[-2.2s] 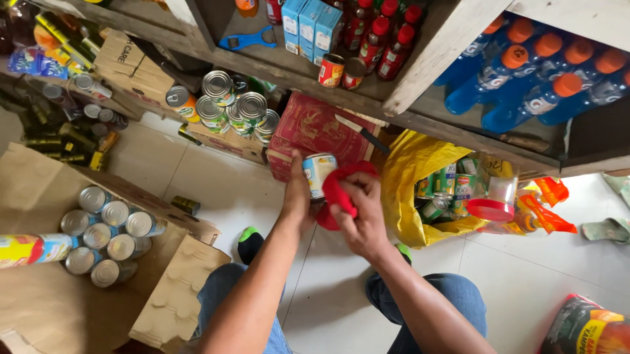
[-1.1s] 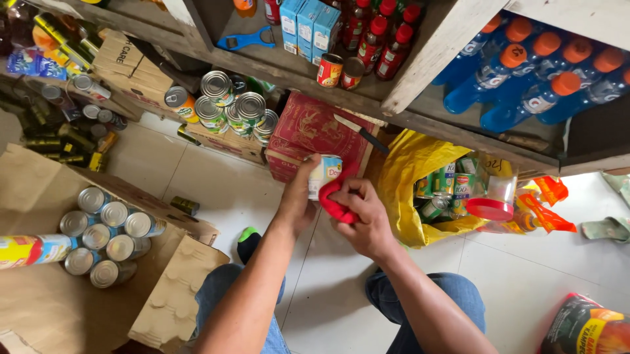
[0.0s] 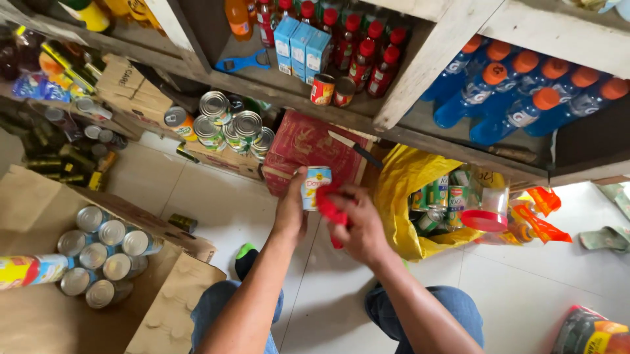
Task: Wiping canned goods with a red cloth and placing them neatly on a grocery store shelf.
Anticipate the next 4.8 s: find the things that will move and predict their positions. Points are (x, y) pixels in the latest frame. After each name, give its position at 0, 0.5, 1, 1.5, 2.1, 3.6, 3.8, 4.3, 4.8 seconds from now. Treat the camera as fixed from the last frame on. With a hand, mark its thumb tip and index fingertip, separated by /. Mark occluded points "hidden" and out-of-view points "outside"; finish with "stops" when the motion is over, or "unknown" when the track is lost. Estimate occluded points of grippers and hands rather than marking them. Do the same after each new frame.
light blue labeled can: (316, 188) (317, 186) (324, 188) (335, 197) (332, 197) (326, 195) (331, 196) stops
red cloth: (332, 207) (340, 208) (345, 207) (356, 200) (351, 203) (343, 206) (334, 229) (346, 220) (351, 214)
left hand: (302, 168)/(310, 170) (310, 167)/(312, 164) (323, 171)/(327, 172) (315, 175)/(335, 180) (321, 171)/(333, 179) (322, 172)/(329, 175) (330, 171)/(335, 175) (334, 171)/(341, 179) (323, 167)/(335, 177)
right hand: (323, 221)/(327, 196) (332, 220)/(339, 199) (342, 203)/(351, 183) (355, 194)/(365, 176) (348, 198)/(356, 178) (343, 200)/(349, 177) (348, 196)/(339, 191) (357, 186)/(347, 189) (358, 185)/(358, 169)

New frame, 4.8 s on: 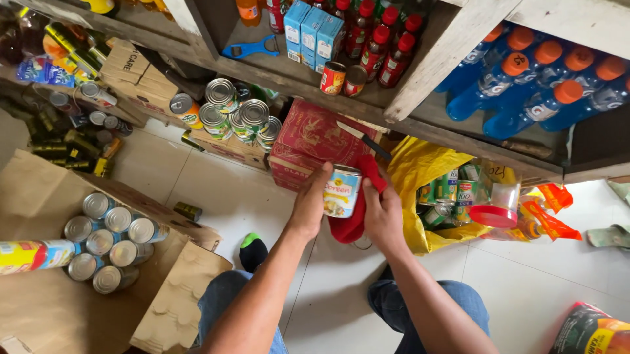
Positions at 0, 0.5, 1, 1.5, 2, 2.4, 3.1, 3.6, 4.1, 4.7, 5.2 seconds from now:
light blue labeled can: (341, 192) (339, 187) (323, 174) (329, 180) (337, 187) (335, 184) (341, 190) (340, 187) (334, 185) (324, 186) (326, 182)
red cloth: (356, 208) (362, 194) (335, 192) (343, 201) (355, 198) (347, 211) (360, 216) (366, 208) (351, 214) (336, 206) (343, 208)
left hand: (330, 161)/(342, 171) (345, 172)/(344, 169) (319, 156)/(308, 159) (327, 160)/(329, 162) (358, 179)/(344, 172) (342, 175)/(325, 173) (358, 182)/(358, 190) (353, 185)/(352, 181) (345, 173)/(339, 175) (295, 149)/(321, 169) (350, 167)/(332, 164)
right hand: (365, 180)/(366, 163) (363, 186)/(370, 164) (325, 215)/(325, 188) (345, 198)/(353, 174) (356, 192)/(361, 168) (355, 199)/(354, 190) (364, 208)/(377, 177) (365, 202)/(380, 178) (351, 221)/(356, 193) (332, 211)/(340, 179) (338, 199)/(342, 188)

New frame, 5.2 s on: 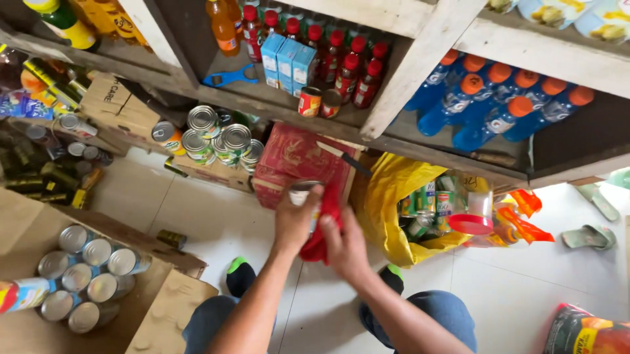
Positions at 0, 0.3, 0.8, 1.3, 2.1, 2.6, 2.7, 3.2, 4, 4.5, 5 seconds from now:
light blue labeled can: (306, 204) (312, 215) (323, 214) (322, 214) (323, 204) (320, 206) (312, 203) (312, 198) (315, 200) (318, 206) (324, 203)
red cloth: (324, 228) (328, 232) (337, 234) (335, 234) (336, 223) (332, 223) (323, 222) (326, 224) (331, 222) (329, 222) (339, 217)
left hand: (328, 188)/(312, 185) (327, 199)/(320, 197) (288, 196)/(328, 192) (291, 196)/(330, 199) (348, 203)/(322, 192) (317, 191)/(317, 193) (306, 183)/(307, 189) (333, 193)/(312, 186) (332, 195)/(319, 191) (318, 189)/(321, 189) (321, 187)/(318, 188)
right hand: (318, 220)/(323, 208) (333, 207)/(331, 197) (350, 199)/(342, 203) (350, 200)/(342, 214) (346, 203)/(339, 206) (347, 196)/(338, 209) (320, 214)/(322, 212) (323, 215)/(335, 195) (331, 214)/(336, 202) (330, 214)/(339, 198) (341, 206)/(339, 210)

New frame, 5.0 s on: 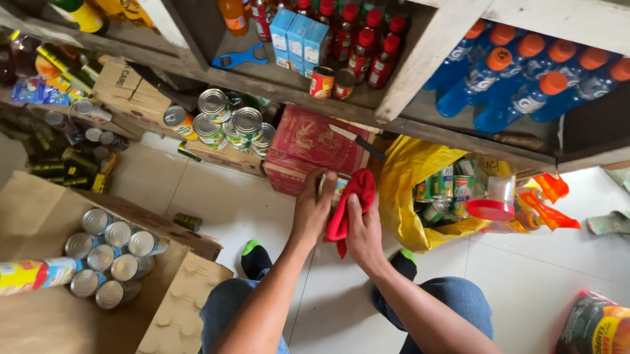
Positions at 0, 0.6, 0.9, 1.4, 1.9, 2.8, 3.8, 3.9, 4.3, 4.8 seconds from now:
light blue labeled can: (337, 190) (328, 187) (344, 200) (337, 195) (322, 186) (353, 208) (352, 218) (350, 217) (334, 193) (341, 202)
red cloth: (351, 204) (348, 206) (360, 205) (356, 200) (334, 220) (379, 188) (369, 186) (368, 185) (373, 202) (364, 212)
left hand: (334, 174)/(331, 174) (348, 179)/(333, 178) (358, 192)/(346, 180) (354, 189)/(352, 186) (322, 177)/(321, 173) (377, 230)/(361, 189) (356, 250)/(363, 201) (352, 253)/(360, 201) (347, 213)/(339, 172) (351, 222)/(354, 181)
right hand: (353, 192)/(351, 196) (345, 201)/(354, 188) (365, 189)/(354, 193) (361, 185)/(350, 195) (341, 208)/(337, 196) (380, 180)/(390, 164) (366, 195)/(362, 178) (364, 199)/(363, 176) (376, 202)/(370, 174) (363, 203)/(357, 180)

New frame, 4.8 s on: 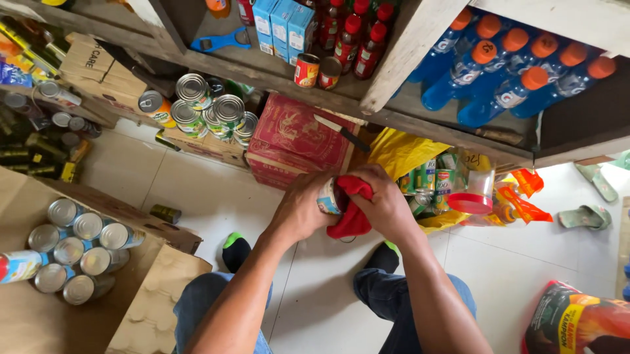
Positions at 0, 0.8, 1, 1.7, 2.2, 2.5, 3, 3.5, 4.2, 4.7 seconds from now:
red cloth: (351, 206) (341, 209) (339, 210) (345, 203) (349, 205) (346, 230) (350, 215) (352, 209) (356, 209) (351, 217)
left hand: (338, 216)/(341, 174) (308, 207)/(331, 169) (310, 208)/(328, 174) (321, 212)/(331, 180) (311, 206)/(332, 178) (304, 200)/(329, 174) (323, 203)/(329, 168) (316, 205)/(336, 177) (332, 213)/(339, 177) (328, 210)/(337, 184)
right hand: (350, 197)/(345, 173) (337, 200)/(335, 184) (337, 200)/(335, 182) (343, 198)/(344, 180) (346, 200)/(344, 187) (341, 221)/(338, 208) (350, 211)/(345, 194) (350, 198)/(352, 182) (354, 196)/(356, 181) (348, 199)/(349, 186)

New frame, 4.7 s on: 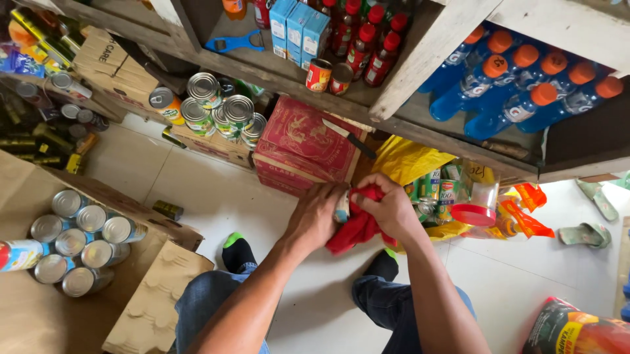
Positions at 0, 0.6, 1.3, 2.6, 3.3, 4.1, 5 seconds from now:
light blue labeled can: (341, 206) (340, 206) (342, 205) (333, 188) (333, 198) (331, 192) (334, 189)
left hand: (335, 213)/(347, 187) (331, 213)/(345, 188) (335, 214)/(348, 186) (337, 210)/(337, 168) (334, 220)/(335, 176) (323, 206)/(331, 170) (337, 208)/(334, 167)
right hand: (357, 203)/(358, 190) (356, 202)/(356, 189) (355, 196)/(358, 184) (349, 214)/(347, 193) (339, 209)/(341, 196) (351, 215)/(346, 205) (356, 200)/(351, 186)

